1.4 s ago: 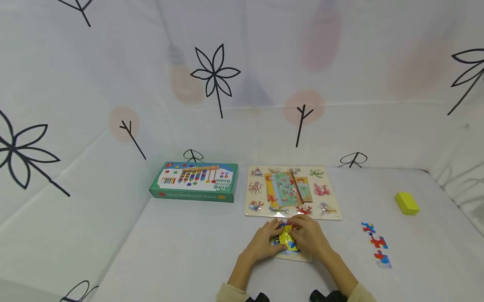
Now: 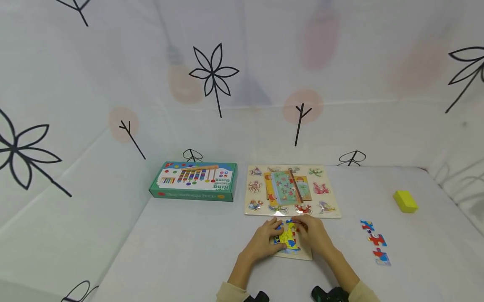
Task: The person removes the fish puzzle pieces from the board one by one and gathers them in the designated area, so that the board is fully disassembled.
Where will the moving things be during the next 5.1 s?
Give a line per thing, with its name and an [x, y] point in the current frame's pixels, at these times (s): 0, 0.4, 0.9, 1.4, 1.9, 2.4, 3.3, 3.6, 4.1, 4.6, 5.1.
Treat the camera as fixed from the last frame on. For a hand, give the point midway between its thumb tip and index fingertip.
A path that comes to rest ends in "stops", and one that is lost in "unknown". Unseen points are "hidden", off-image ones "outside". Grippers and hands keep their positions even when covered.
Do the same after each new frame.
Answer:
yellow, red and blue jigsaw piece: [291, 225] [294, 225] [319, 221] [353, 220] stops
right hand: [301, 224] [302, 226] [329, 221] [364, 220] [363, 221] [369, 222] [373, 221] [361, 218] [321, 222] [313, 224] [310, 227]

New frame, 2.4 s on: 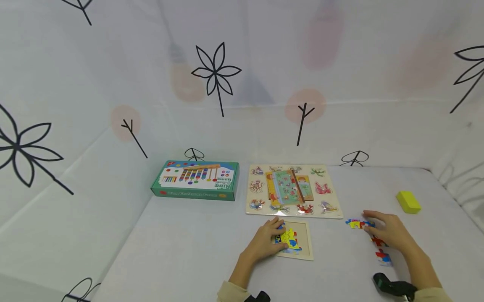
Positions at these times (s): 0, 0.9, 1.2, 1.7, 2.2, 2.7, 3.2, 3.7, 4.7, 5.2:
right hand: [371, 223] [376, 222] [363, 219] [323, 222] [315, 224] [312, 227] [312, 229] [299, 236] stops

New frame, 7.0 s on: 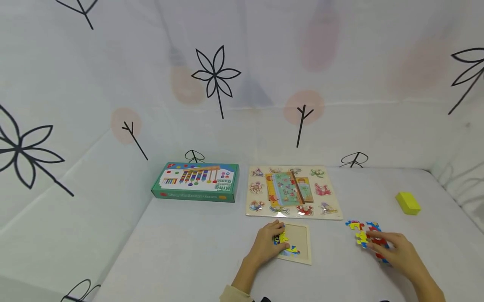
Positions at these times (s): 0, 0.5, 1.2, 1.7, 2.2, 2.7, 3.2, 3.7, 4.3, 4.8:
right hand: [373, 241] [374, 244] [371, 243] [372, 243] [364, 233] [309, 241] [299, 250] stops

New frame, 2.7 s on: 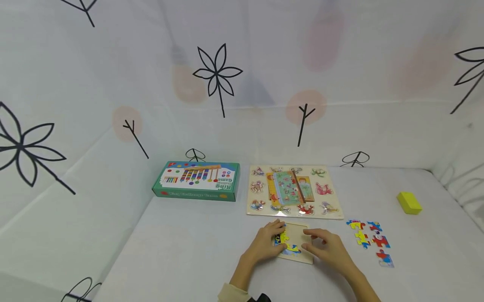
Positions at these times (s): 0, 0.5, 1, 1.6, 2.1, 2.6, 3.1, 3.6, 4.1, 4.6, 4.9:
pale blue and yellow jigsaw piece: [293, 250] [293, 250] [290, 250] [290, 250] [290, 250] [290, 248] [289, 247] [292, 247] [289, 246] [300, 242] [332, 243]
right hand: [310, 240] [300, 249] [299, 249] [299, 248] [300, 252] [298, 251] [297, 248] [300, 252] [299, 247] [310, 244] [342, 247]

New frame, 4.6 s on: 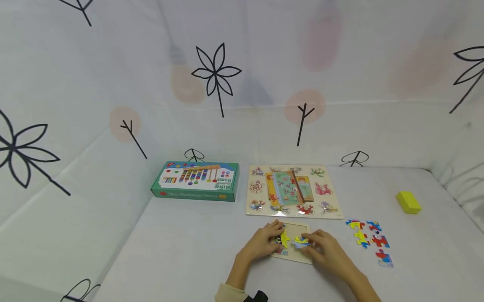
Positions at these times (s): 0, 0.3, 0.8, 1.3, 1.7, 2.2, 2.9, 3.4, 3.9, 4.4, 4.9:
pale blue and yellow jigsaw piece: [299, 242] [331, 243] [365, 254] [368, 255] stops
right hand: [310, 244] [342, 247] [376, 255] [379, 256] [380, 260] [376, 258] [375, 257] [372, 258] [371, 263] [373, 260] [377, 261]

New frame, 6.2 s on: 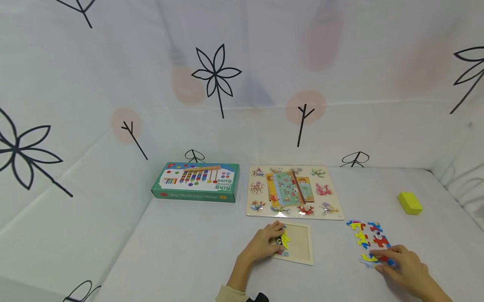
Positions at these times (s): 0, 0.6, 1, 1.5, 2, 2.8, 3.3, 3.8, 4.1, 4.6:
pale blue and pink corner jigsaw piece: [282, 253] [282, 253] [282, 253] [282, 253] [282, 251] [283, 250] [282, 248] [283, 245] stops
right hand: [382, 262] [334, 242] [301, 247] [294, 256] [292, 259] [293, 252] [293, 252] [293, 251] [293, 246] [293, 242]

